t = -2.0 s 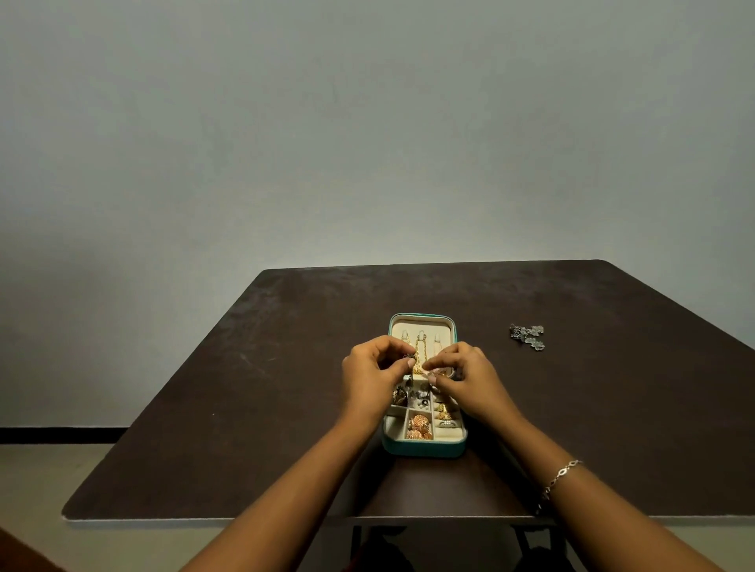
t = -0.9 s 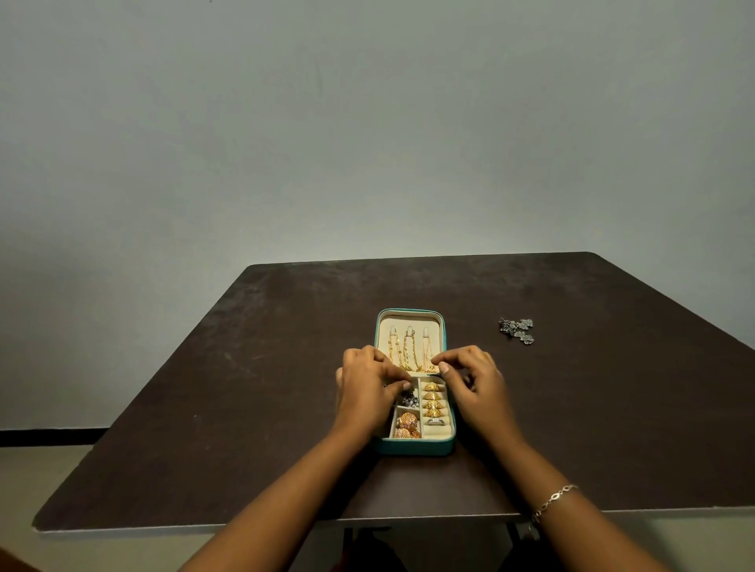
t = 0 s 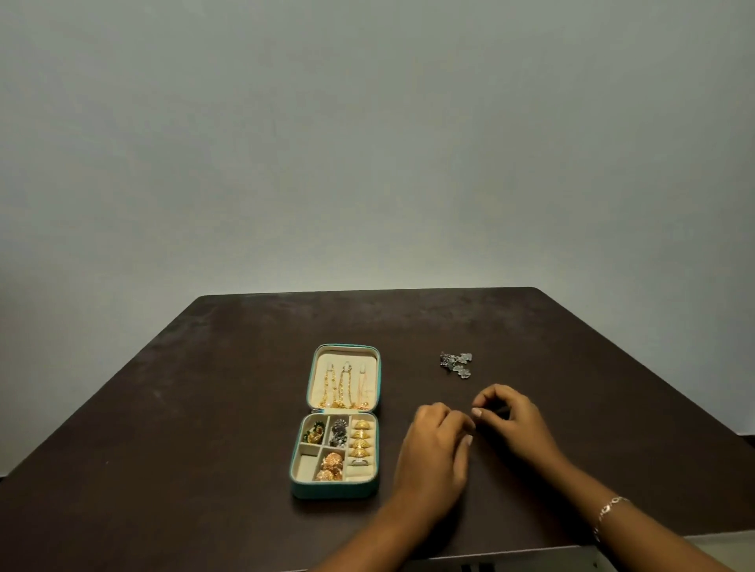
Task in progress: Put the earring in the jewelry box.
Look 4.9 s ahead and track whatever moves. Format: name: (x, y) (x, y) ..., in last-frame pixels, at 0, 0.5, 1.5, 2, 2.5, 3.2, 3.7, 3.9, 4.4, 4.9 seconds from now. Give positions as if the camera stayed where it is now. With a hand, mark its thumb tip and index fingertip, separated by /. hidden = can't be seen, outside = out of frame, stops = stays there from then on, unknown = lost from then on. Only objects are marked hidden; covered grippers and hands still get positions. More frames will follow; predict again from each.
left hand: (469, 434)/(472, 429) (460, 384)/(461, 388) (462, 375)/(462, 358) (442, 373)/(452, 357) (467, 373)/(468, 360) (454, 364)/(463, 365) (450, 371)/(454, 367) (449, 371)/(451, 367) stops
right hand: (473, 415)/(476, 413) (473, 371)/(474, 368) (468, 362)/(465, 362) (459, 376)/(456, 373) (464, 361)/(459, 364) (463, 367)/(461, 356) (471, 354)/(468, 355) (477, 356)/(470, 352) (469, 355)/(465, 353) (465, 358)/(464, 347)

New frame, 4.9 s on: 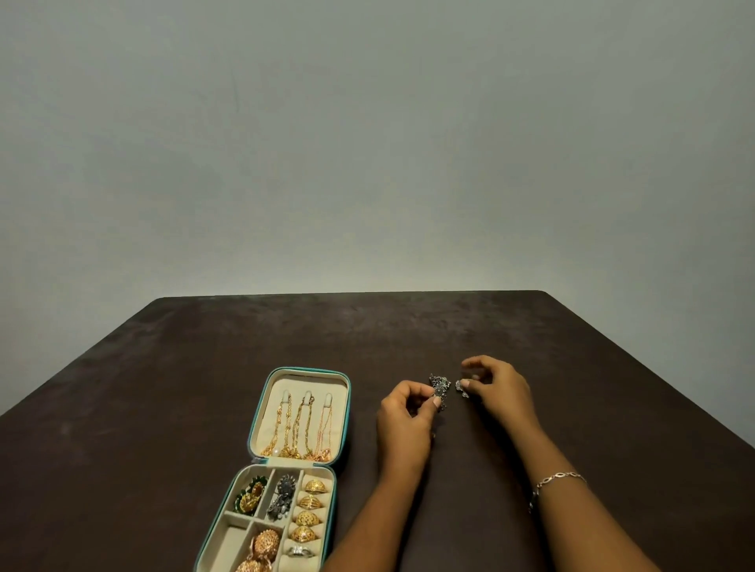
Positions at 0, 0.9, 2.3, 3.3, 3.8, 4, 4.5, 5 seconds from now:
ornate silver earring: (439, 399) (441, 399) (343, 502) (189, 505) (199, 508) (205, 512) (232, 533) (235, 539)
ornate silver earring: (461, 388) (450, 394) (352, 522) (214, 540) (217, 555) (217, 565) stops
left hand: (436, 399)/(437, 397) (438, 398)/(440, 393) (333, 508)/(346, 478) (186, 510)/(184, 494) (190, 507)/(195, 496) (198, 511)/(200, 502) (220, 519)/(235, 506) (224, 520)/(242, 511)
right hand: (460, 382)/(459, 368) (449, 383)/(445, 383) (368, 498)/(355, 492) (239, 503)/(225, 498) (237, 512)/(227, 508) (244, 498)/(233, 495) (324, 463)/(313, 462) (330, 457)/(321, 458)

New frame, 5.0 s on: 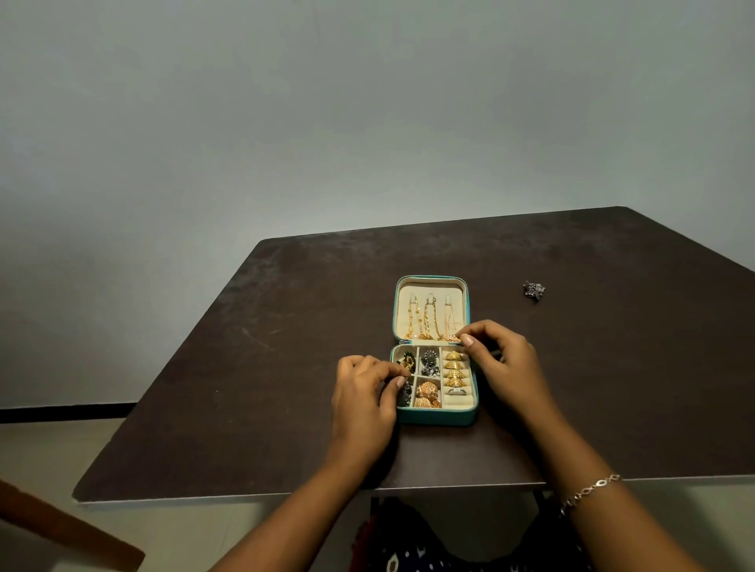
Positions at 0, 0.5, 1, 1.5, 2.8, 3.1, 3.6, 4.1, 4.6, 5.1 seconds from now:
left hand: (399, 373)/(409, 368) (405, 376)/(403, 362) (432, 383)/(418, 357) (590, 393)/(582, 365) (513, 292)/(520, 276) (522, 278)/(526, 271) (509, 283)/(512, 279) (506, 282)/(518, 268) (512, 279)/(522, 267) (521, 277)/(524, 275)
right hand: (465, 334)/(456, 336) (462, 337)/(454, 338) (492, 347)/(482, 342) (573, 345)/(569, 320) (531, 278)/(531, 278) (527, 279)/(525, 277) (536, 283)/(520, 273) (530, 290)/(521, 287) (531, 275)/(532, 266) (531, 277)/(527, 272)

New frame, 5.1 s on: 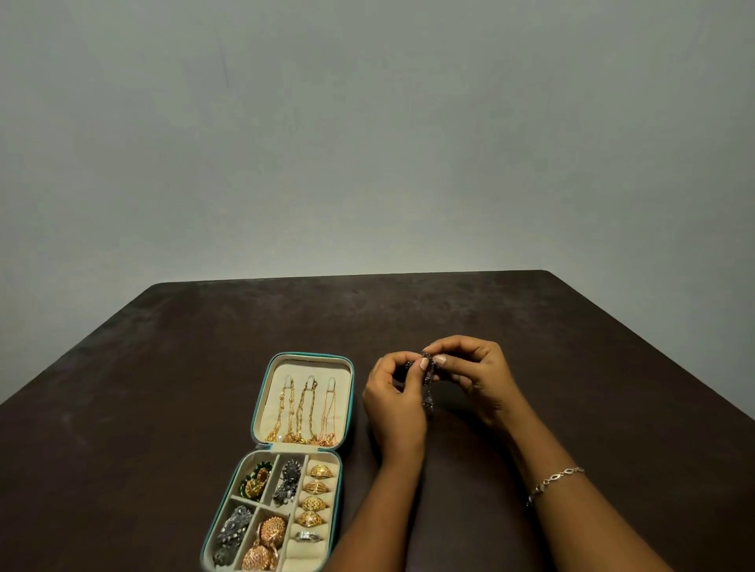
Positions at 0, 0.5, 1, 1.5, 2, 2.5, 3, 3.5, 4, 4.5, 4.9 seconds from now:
dark dangling earring: hidden hidden hidden hidden (448, 443) (439, 441) (432, 441) (436, 448) (437, 438) (410, 453) (354, 474)
dark dangling earring: (428, 380) (437, 363) (433, 388) (449, 427) (478, 454) (468, 473) (467, 475) (475, 465) (504, 442) (473, 456) (408, 495)
left hand: (420, 359)/(422, 358) (409, 358)/(417, 347) (409, 365)/(417, 358) (428, 403)/(435, 406) (477, 458)/(467, 445) (454, 438)/(459, 443) (449, 435)/(456, 435) (431, 428)/(448, 418) (439, 404)/(447, 400) (404, 408)/(421, 404) (343, 418)/(357, 416)
right hand: (432, 359)/(425, 354) (440, 350)/(436, 346) (441, 363)/(437, 358) (456, 413)/(452, 412) (476, 430)/(473, 428) (473, 445)/(469, 440) (476, 458)/(473, 455) (481, 425)/(475, 425) (496, 400)/(484, 398) (462, 409)/(447, 410) (399, 438)/(379, 444)

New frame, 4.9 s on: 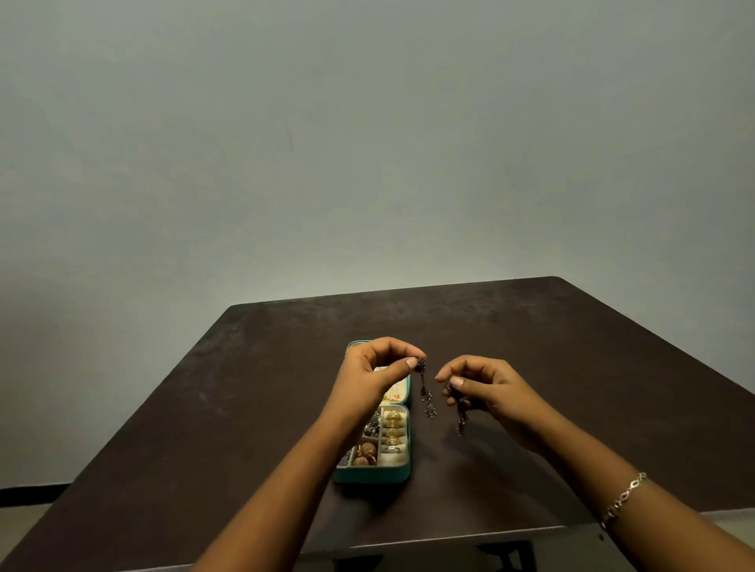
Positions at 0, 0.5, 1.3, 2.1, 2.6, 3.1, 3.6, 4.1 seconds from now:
teal jewelry box: (377, 430) (377, 430) (377, 430) (377, 430) (377, 430) (372, 430) (409, 416) (402, 414)
dark dangling earring: (426, 390) (362, 383) (323, 374) (359, 401) (369, 419) (403, 405) stops
dark dangling earring: (459, 407) (407, 399) (363, 413) (370, 428) stops
left hand: (416, 360)/(425, 357) (361, 354)/(369, 352) (323, 349)/(332, 348) (357, 382)/(364, 379) (366, 404)/(371, 405) (322, 378)/(352, 386) (382, 375)/(393, 378) (335, 383)/(340, 376)
right hand: (448, 380)/(437, 382) (410, 376)/(399, 373) (365, 393)/(357, 390) (403, 392)/(394, 393) (405, 390)/(392, 395) (418, 399)/(403, 393) (442, 398)/(425, 387) (406, 422)/(398, 385)

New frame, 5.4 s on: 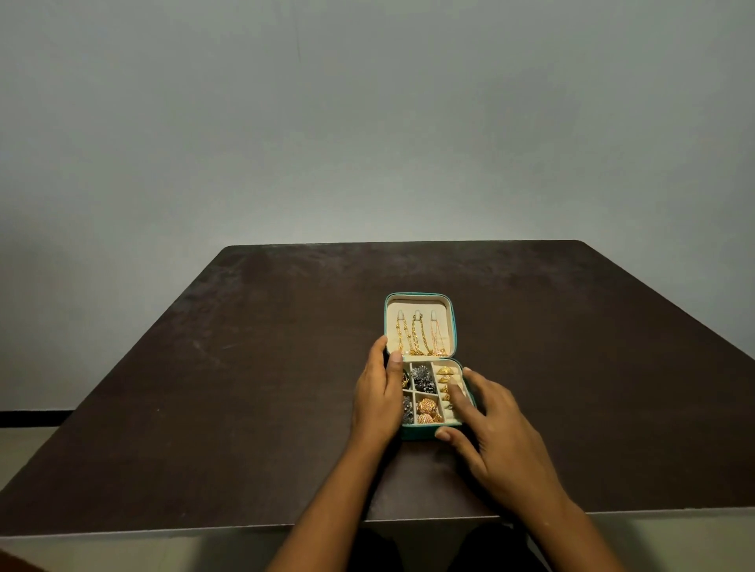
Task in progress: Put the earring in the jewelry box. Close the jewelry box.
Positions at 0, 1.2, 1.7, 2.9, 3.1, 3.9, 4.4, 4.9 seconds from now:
teal jewelry box: (426, 386) (432, 387) (438, 397) stops
left hand: (398, 349)/(398, 334) (388, 330)/(387, 318) (377, 334)/(404, 348) (396, 373)/(421, 367) (387, 366)/(403, 362) (370, 369)/(374, 372) (383, 423)/(379, 428) (406, 413)/(387, 412)
right hand: (436, 413)/(442, 380) (516, 328)/(458, 334) (524, 335)/(476, 355) (440, 450)/(442, 351) (440, 452)/(441, 352) (443, 448)/(443, 354) (438, 447)/(444, 355) (456, 446)/(468, 349)

